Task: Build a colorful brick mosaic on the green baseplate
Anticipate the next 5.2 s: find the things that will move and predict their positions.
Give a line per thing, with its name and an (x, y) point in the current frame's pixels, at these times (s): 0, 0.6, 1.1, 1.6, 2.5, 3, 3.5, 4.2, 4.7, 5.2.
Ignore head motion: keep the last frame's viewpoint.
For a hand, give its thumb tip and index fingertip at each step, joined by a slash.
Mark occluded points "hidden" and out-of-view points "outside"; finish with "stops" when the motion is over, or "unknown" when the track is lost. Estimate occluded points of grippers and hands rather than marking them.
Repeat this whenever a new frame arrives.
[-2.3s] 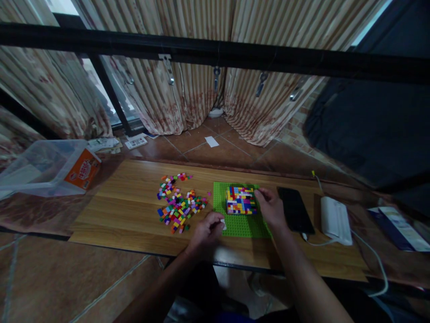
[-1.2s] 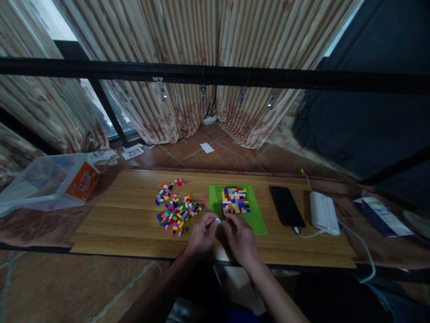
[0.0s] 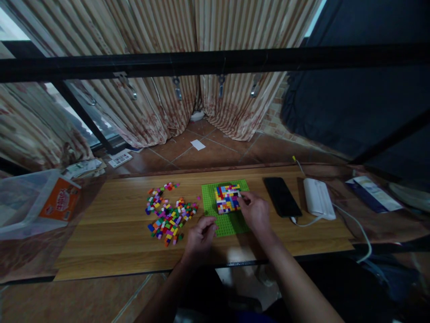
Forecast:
small dark pink brick: hidden hidden hidden hidden hidden hidden (195, 232) (236, 210) (242, 192) (241, 189)
left hand: (215, 226)/(217, 222) (215, 227)/(218, 222) (215, 227)/(217, 223) (216, 227)/(218, 222) (216, 227)/(218, 224) (203, 237)/(208, 233) (165, 255)/(160, 242) (176, 238)/(171, 228) (177, 237)/(173, 229) (176, 237)/(174, 231)
right hand: (240, 197)/(239, 194) (238, 198)/(237, 195) (242, 199)/(242, 194) (239, 192)/(240, 196) (240, 192)/(242, 198) (228, 223)/(225, 223) (194, 234)/(191, 228) (235, 207)/(236, 207) (242, 195)/(240, 197) (239, 189)/(242, 196)

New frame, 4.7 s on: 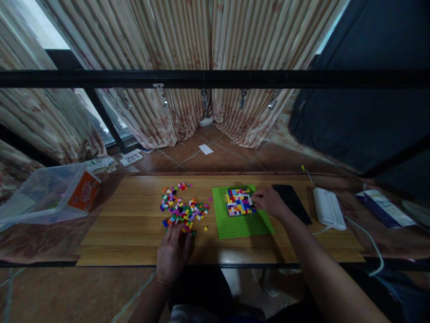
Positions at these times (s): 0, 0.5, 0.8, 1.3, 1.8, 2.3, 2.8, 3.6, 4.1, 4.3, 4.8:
pile of loose colorful bricks: (182, 208) (182, 208) (182, 208) (182, 208) (182, 208) (184, 214) (185, 221) (187, 218) stops
small pink brick: (210, 198) (210, 198) (210, 198) (210, 198) (210, 198) hidden hidden (210, 203) (229, 208) (259, 209) (253, 199)
left hand: (190, 234)/(186, 226) (189, 233)/(187, 228) (189, 233)/(187, 228) (189, 234)/(187, 228) (183, 230)/(180, 221) (169, 190)/(170, 185) (176, 194)/(181, 187) (166, 205)/(168, 198) (166, 206)/(168, 202) stops
right hand: (252, 199)/(250, 201) (250, 193)/(252, 200) (248, 194)/(250, 197) (249, 196)/(249, 198) (259, 205)/(259, 206) (199, 201)/(198, 195) (179, 197)/(175, 194) (212, 202)/(209, 204) (231, 208)/(225, 207) (260, 208)/(256, 207) (253, 200)/(252, 193)

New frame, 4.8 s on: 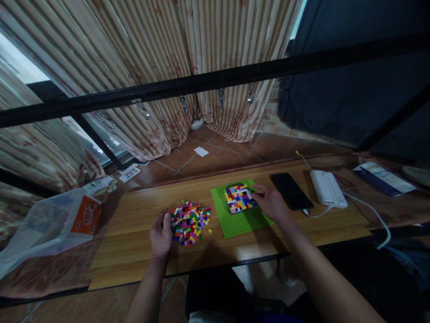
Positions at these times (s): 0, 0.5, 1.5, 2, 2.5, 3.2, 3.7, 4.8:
small pale brick: hidden hidden hidden (205, 208) (216, 203) (253, 196) stops
right hand: (253, 195)/(251, 188) (254, 191)/(251, 189) (237, 200)/(232, 199) (207, 208)/(206, 211) (219, 204)/(216, 207) (253, 196)/(253, 197) (255, 195)/(253, 196) (255, 195)/(256, 194)

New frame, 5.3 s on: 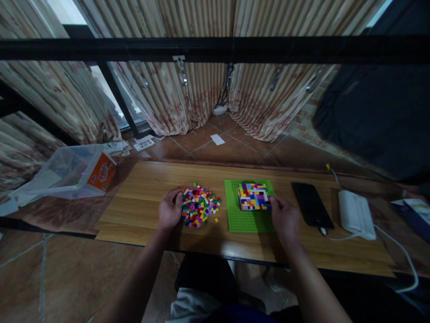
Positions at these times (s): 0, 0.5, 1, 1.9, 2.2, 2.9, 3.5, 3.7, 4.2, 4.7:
small yellow brick: (216, 220) (216, 220) (217, 222) (262, 194) (261, 194) (262, 193) hidden hidden hidden hidden
small light-colored brick: hidden hidden hidden hidden hidden hidden hidden (217, 210) (239, 206) (259, 196)
right hand: (273, 197)/(269, 199) (274, 198)/(270, 202) (215, 224)/(213, 220) (265, 195)/(262, 195) (263, 195)/(261, 194) (262, 193)/(262, 191) (227, 211)/(222, 210) (221, 211)/(217, 211) (242, 207)/(239, 207) (262, 195)/(262, 198)

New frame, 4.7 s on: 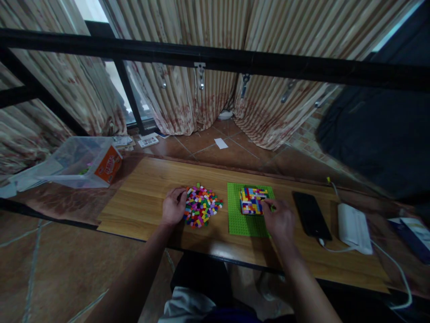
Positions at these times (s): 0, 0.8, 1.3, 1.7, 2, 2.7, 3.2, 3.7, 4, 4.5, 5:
small red brick: hidden hidden hidden hidden hidden hidden hidden (218, 208) (218, 208) (267, 203) (264, 202)
right hand: (264, 200)/(263, 203) (262, 201)/(261, 201) (263, 200)/(262, 203) (263, 200)/(265, 201) (263, 199)/(264, 199) (261, 198)/(263, 199) (234, 212)/(229, 210) (221, 208)/(217, 206) (222, 209)/(217, 210) (268, 205)/(265, 204) (266, 203)/(265, 198)

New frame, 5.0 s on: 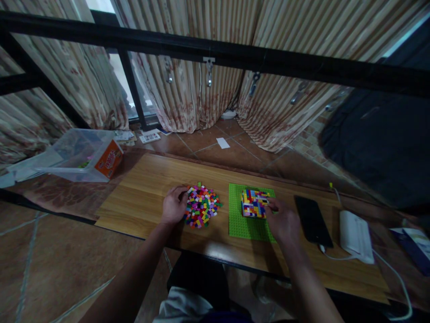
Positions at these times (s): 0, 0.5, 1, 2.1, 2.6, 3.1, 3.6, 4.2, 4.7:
small toy brick: hidden hidden hidden (223, 207) (268, 211) (267, 209) (271, 210) (266, 207) (274, 208)
right hand: (269, 207)/(267, 201) (267, 204)/(269, 205) (264, 203)/(269, 203) (226, 208)/(221, 208) (269, 212)/(269, 210) (268, 211)/(268, 209) (272, 211)/(271, 209) (267, 205)/(271, 204) (276, 207)/(278, 206)

